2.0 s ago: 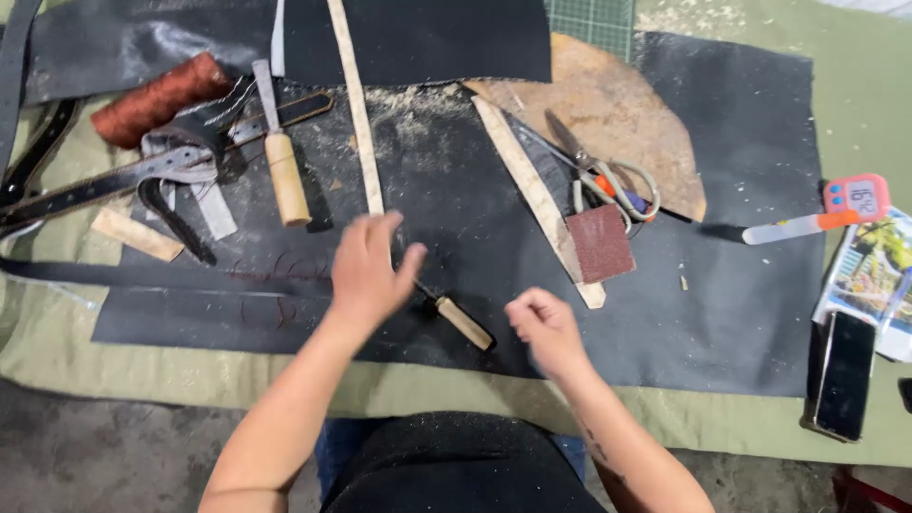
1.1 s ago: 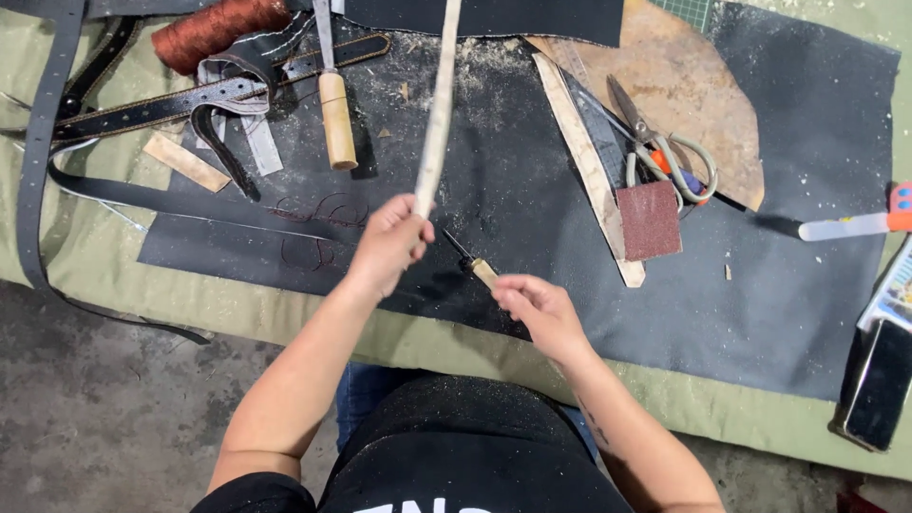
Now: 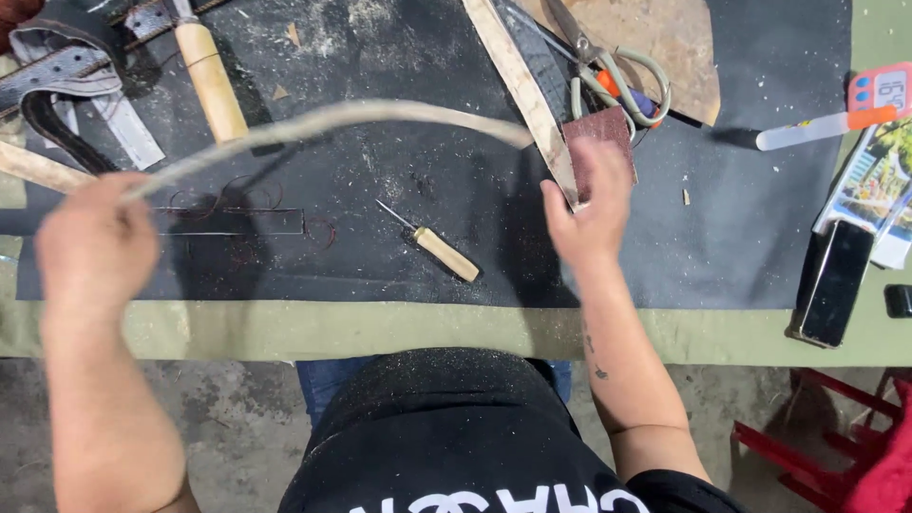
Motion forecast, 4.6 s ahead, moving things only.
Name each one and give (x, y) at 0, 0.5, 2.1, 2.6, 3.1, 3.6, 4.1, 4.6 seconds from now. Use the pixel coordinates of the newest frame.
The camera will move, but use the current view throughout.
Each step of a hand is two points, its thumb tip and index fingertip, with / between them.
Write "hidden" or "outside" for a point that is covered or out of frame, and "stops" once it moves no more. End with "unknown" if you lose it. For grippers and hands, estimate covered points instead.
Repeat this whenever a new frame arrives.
long narrow beige leather strip: (325, 118) hidden (341, 83) (422, 138) (407, 140) (368, 75) (354, 82) (383, 101)
small wooden-handled awl: (432, 244) (432, 244) (432, 244) (432, 244) (432, 244) (432, 244) (539, 180) (576, 180)
reddish-brown sanding block: (598, 143) (674, 172) (663, 175) stops
right hand: (547, 184)/(576, 145) (628, 191)/(690, 155) (483, 132)/(475, 118) (597, 115)/(585, 136) (630, 83)/(619, 77) (443, 255)/(458, 202) (540, 204)/(543, 180) (562, 196)/(587, 171)

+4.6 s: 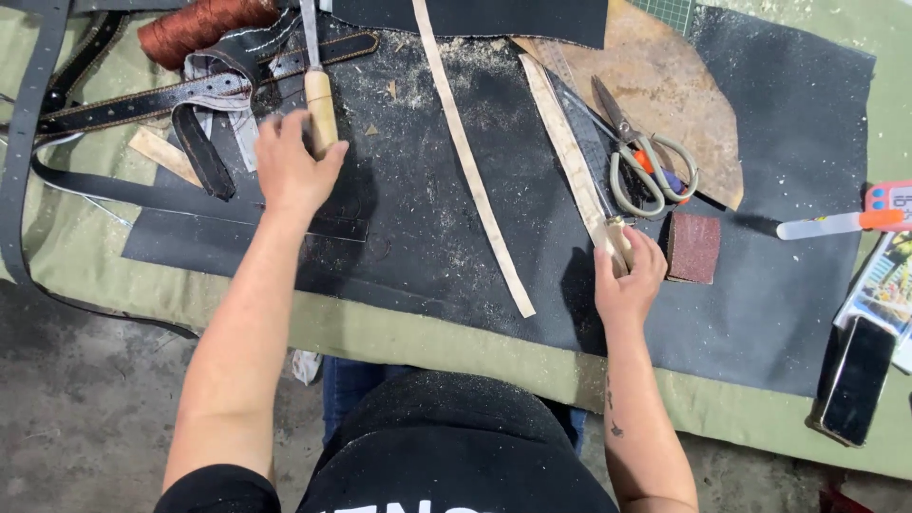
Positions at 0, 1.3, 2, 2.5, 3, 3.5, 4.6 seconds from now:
long narrow beige leather strip: (462, 147) (468, 151) (501, 263) (503, 280) (507, 278) stops
wooden-handled skiving chisel: (318, 81) (573, 271) (572, 265) (569, 269) (556, 270) (521, 239) (506, 236)
left hand: (340, 149)/(304, 118) (463, 161)/(477, 147) (514, 245)/(509, 263) (485, 243)/(479, 203) (495, 219)/(475, 153) (492, 260)/(492, 219) (492, 262)/(495, 223)
right hand: (601, 247)/(626, 228) (565, 273)/(558, 252) (569, 267)/(555, 241) (571, 262)/(551, 235) (549, 263)/(548, 233) (508, 231)/(502, 196) (491, 221)/(487, 194)

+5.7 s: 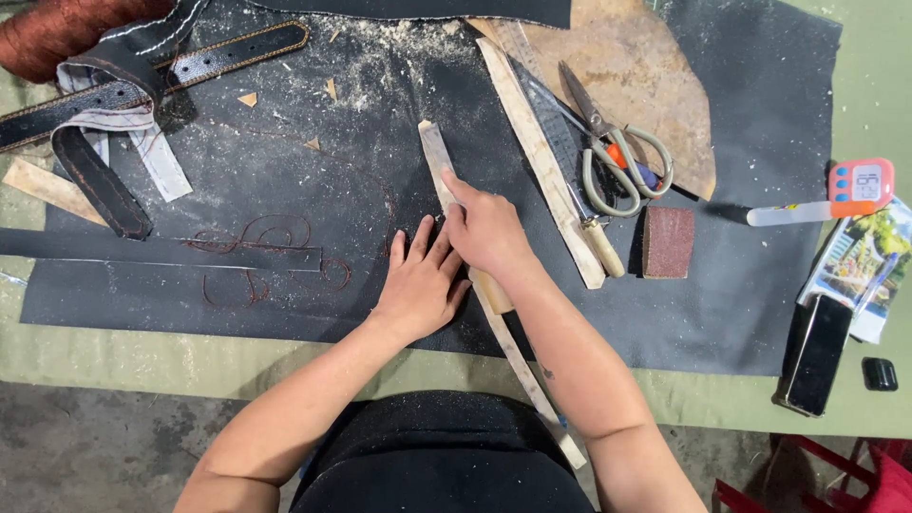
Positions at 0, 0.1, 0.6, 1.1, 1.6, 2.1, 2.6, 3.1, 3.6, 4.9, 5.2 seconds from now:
long narrow beige leather strip: (487, 304) (488, 305) (487, 307) (490, 306) (486, 313) (488, 320) (486, 311) (489, 316) (490, 320) stops
wooden-handled skiving chisel: (465, 218) (465, 218) (464, 214) (517, 253) (504, 311) (497, 289) (477, 277) (470, 262) (467, 256) (462, 248) (464, 239)
left hand: (467, 284)/(466, 244) (467, 285)/(466, 244) (467, 284)/(464, 244) (474, 279)/(465, 237) (432, 214)/(435, 204) (453, 264)/(450, 231) (468, 280)/(457, 244) (466, 283)/(458, 243) (467, 283)/(457, 241) stops
right hand: (454, 209)/(443, 170) (453, 207)/(443, 167) (451, 206)/(444, 168) (538, 245)/(498, 220) (531, 320)/(482, 268) (498, 308)/(492, 256) (476, 289)/(469, 247) (469, 277)/(463, 234) (465, 270)/(460, 227) (458, 267)/(454, 220) (458, 259)/(456, 210)

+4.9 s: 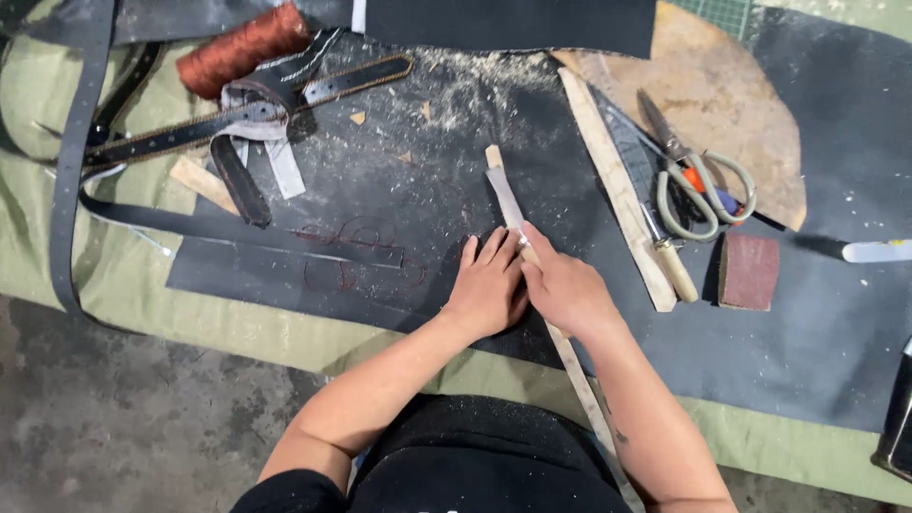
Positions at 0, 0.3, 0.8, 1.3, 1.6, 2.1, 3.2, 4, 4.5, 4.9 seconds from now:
long narrow beige leather strip: (557, 332) (555, 328) (548, 320) (548, 323) (550, 329) (559, 341) (548, 324) (549, 317) stops
wooden-handled skiving chisel: (530, 254) (533, 244) (546, 284) (545, 282) (547, 295) (538, 286) (550, 295) (545, 264) (538, 247) (535, 242)
left hand: (527, 293)/(524, 255) (533, 296)/(526, 249) (537, 302)/(528, 272) (535, 301)/(528, 271) (533, 301)/(529, 269) (529, 304)/(523, 274) (534, 304)/(527, 273) stops
right hand: (526, 270)/(524, 227) (527, 262)/(528, 217) (543, 300)/(537, 261) (544, 297)/(538, 258) (543, 312)/(539, 270) (535, 298)/(535, 257) (548, 314)/(543, 271) (541, 282)/(539, 240) (533, 265)/(532, 223) (530, 259)/(530, 216)

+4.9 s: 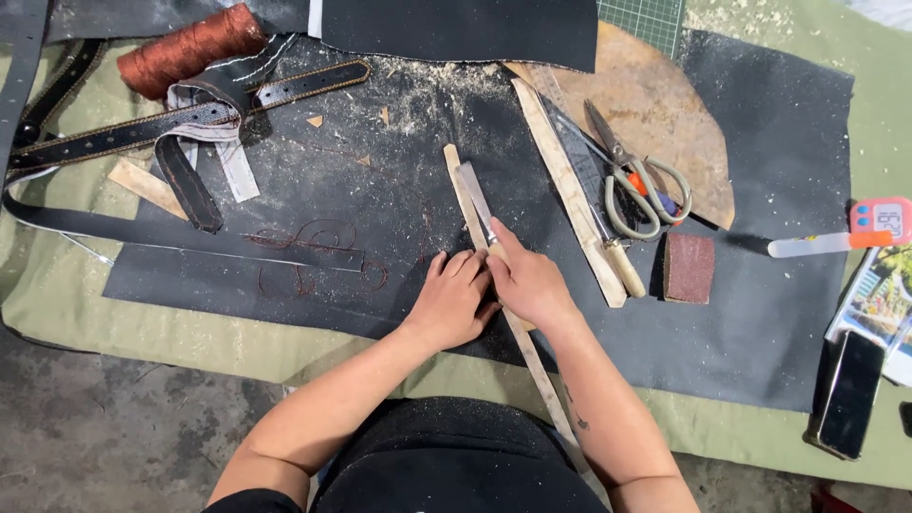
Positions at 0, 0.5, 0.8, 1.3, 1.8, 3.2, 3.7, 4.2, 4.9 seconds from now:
wooden-handled skiving chisel: (497, 247) (501, 248) (520, 288) (526, 310) (518, 300) (505, 276) (502, 272) (498, 266) (490, 253)
right hand: (492, 263)/(492, 221) (495, 263)/(496, 223) (519, 306)/(514, 262) (524, 323)/(515, 285) (515, 315)/(508, 277) (503, 288)/(497, 249) (498, 284)/(493, 245) (496, 278)/(491, 243) (488, 268)/(483, 230)

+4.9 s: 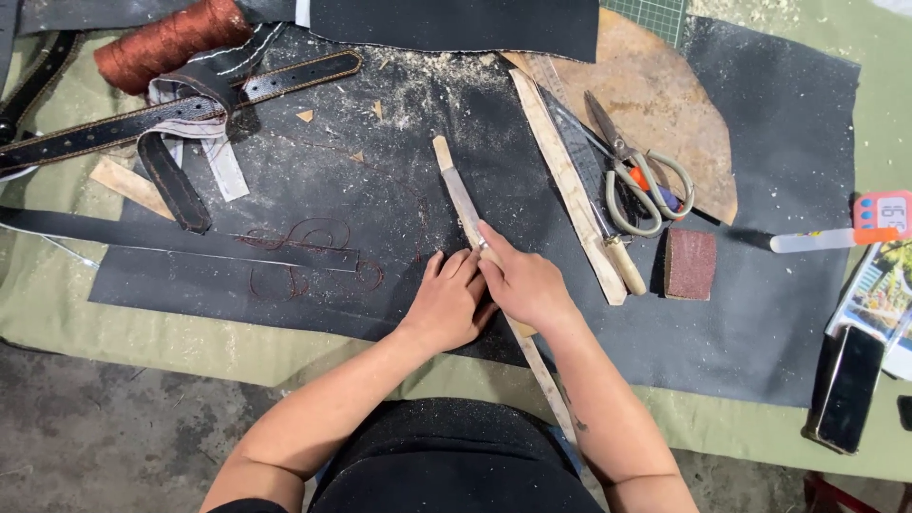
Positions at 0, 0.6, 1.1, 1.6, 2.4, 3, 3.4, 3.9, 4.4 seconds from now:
long narrow beige leather strip: (510, 311) (508, 308) (507, 305) (509, 310) (513, 312) (499, 292) (489, 280) (481, 270) (473, 254)
wooden-handled skiving chisel: (487, 252) (485, 243) (483, 238) (486, 244) (484, 249) (514, 258) (537, 263) (533, 292) (529, 345)
left hand: (493, 309)/(485, 274) (495, 309)/(486, 275) (495, 310)/(488, 273) (494, 310)/(488, 274) (494, 310)/(487, 272) (494, 303)/(486, 257) (484, 291)/(474, 246) (505, 350)/(498, 298) (514, 367)/(505, 315)
right hand: (485, 268)/(480, 228) (485, 257)/(479, 217) (483, 252)/(479, 212) (483, 258)/(477, 217) (480, 259)/(478, 220) (515, 272)/(511, 231) (536, 282)/(541, 237) (532, 314)/(530, 265) (531, 358)/(524, 325)

